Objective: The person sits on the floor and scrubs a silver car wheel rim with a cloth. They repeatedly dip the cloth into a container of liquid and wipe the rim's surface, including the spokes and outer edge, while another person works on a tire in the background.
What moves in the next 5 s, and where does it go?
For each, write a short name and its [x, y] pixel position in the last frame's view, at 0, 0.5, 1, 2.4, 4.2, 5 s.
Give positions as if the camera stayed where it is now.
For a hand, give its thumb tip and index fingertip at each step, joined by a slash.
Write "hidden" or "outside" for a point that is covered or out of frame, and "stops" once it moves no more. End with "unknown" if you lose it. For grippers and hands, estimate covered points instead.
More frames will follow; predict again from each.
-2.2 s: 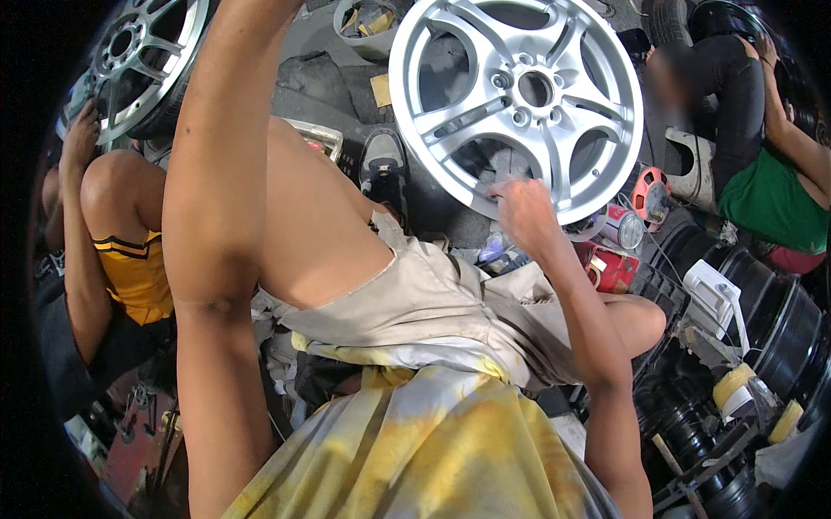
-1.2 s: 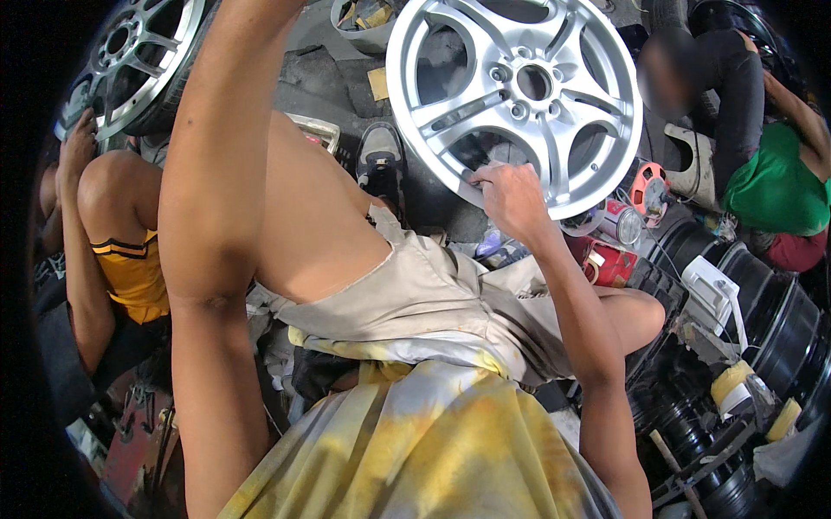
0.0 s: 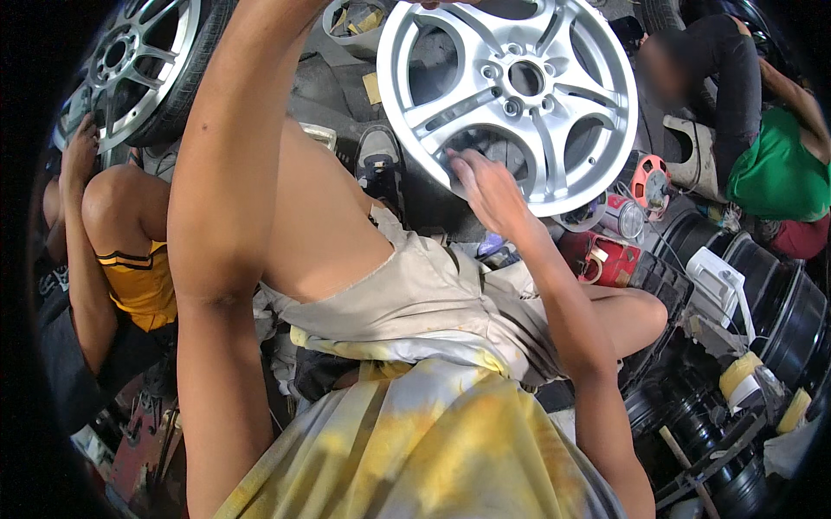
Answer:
tan cloth rag: hidden hidden hidden [491, 183] [521, 242] [303, 66]
small dark sandpaper piece: [451, 158] [464, 172] [460, 169] [627, 181] [633, 184] [471, 177]
left hand: outside outside outside [456, 193]/[462, 186] [497, 250]/[505, 242] [356, 7]/[347, 16]
right hand: [467, 174]/[462, 167] [465, 176]/[465, 171] [472, 188]/[477, 178] [636, 189]/[634, 174] [638, 186]/[638, 179] [481, 181]/[468, 173]

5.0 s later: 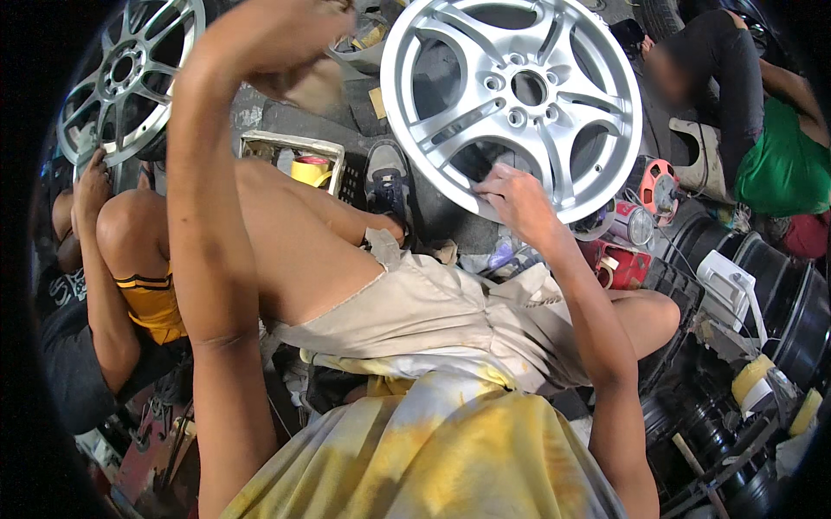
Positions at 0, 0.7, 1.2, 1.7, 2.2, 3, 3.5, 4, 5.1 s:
tan cloth rag: [306, 86] [285, 77] [306, 79] [324, 79] [312, 77] [312, 80] [314, 83] [356, 84] [329, 82]
small dark sandpaper piece: [478, 189] [460, 168] [453, 169] [464, 175] [480, 188] [520, 196] [520, 193] [457, 176] [520, 146]
left hand: [354, 26]/[347, 35] [341, 11]/[324, 41] [363, 14]/[346, 39] [381, 18]/[356, 38] [392, 16]/[363, 32] [368, 19]/[348, 39] [360, 25]/[344, 41] [398, 40]/[387, 44] [372, 27]/[366, 26]
right hand: [488, 193]/[475, 186] [466, 172]/[459, 165] [460, 175]/[451, 166] [477, 185]/[465, 178] [483, 184]/[475, 177] [524, 200]/[521, 204] [531, 204]/[526, 195] [470, 177]/[460, 170] [522, 153]/[531, 150]

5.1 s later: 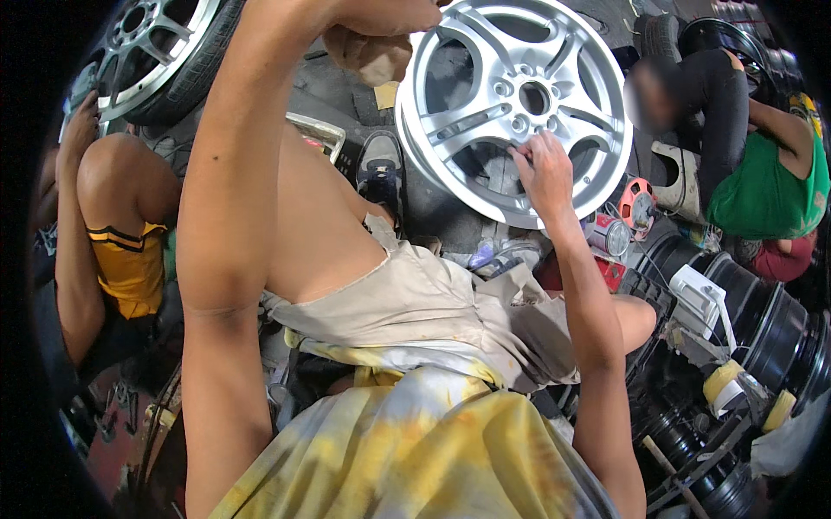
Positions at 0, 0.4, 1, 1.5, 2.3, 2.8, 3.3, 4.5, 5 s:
tan cloth rag: [370, 54] [387, 50] [364, 55] [366, 40] [367, 37] [374, 40] [418, 99] [483, 187] [465, 143]
small dark sandpaper piece: [518, 151] [481, 143] [545, 155] [511, 147] [510, 132] [454, 138] [534, 173] [603, 235] [535, 209]
left hand: [430, 11]/[417, 10] [444, 16]/[426, 16] [444, 25]/[411, 21] [423, 4]/[396, 4] [429, 1]/[402, 5] [436, 4]/[414, 5] [455, 76]/[454, 67] [472, 186]/[473, 190] [451, 169]/[448, 169]
right hand: [519, 157]/[529, 155] [489, 151]/[486, 138] [537, 157]/[551, 146] [510, 151]/[523, 150] [495, 140]/[518, 135] [480, 143]/[475, 134] [529, 179]/[541, 175] [594, 230]/[601, 227] [539, 217]/[537, 211]

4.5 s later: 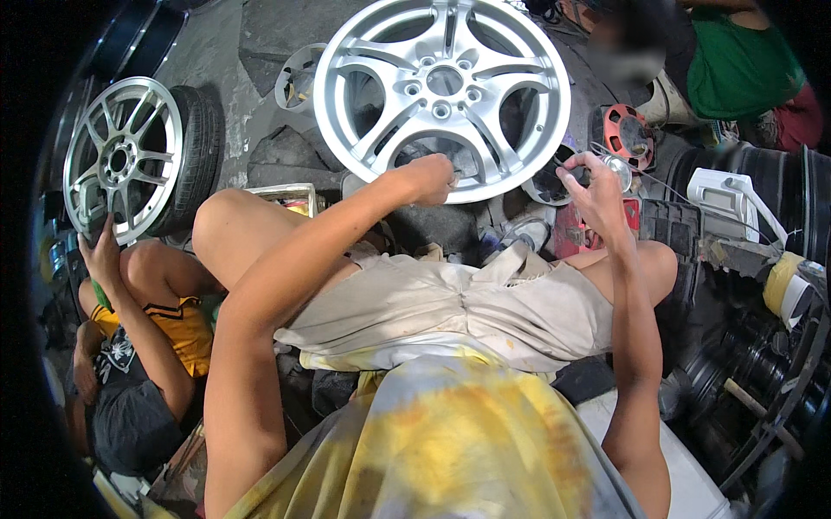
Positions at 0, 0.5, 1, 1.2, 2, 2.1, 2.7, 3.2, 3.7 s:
tan cloth rag: [451, 182] [402, 151] [333, 112] [322, 106] [310, 88] [309, 88] [321, 89] [319, 97] [421, 123]
small dark sandpaper piece: [576, 174] [492, 179] [488, 175] [488, 178] [407, 173] [437, 176] [411, 153] [415, 150] [565, 158]
left hand: [438, 185]/[444, 188] [410, 178]/[410, 180] [331, 103]/[326, 93] [303, 90]/[300, 85] [295, 80]/[302, 79] [295, 78]/[302, 79] [305, 79]/[313, 79] [314, 89]/[316, 84] [428, 153]/[430, 132]
right hand: [563, 173]/[572, 167] [497, 184]/[497, 180] [493, 178]/[499, 180] [492, 179]/[500, 181] [422, 179]/[418, 176] [436, 182]/[438, 180] [422, 143]/[416, 154] [413, 141]/[410, 157] [573, 165]/[558, 164]

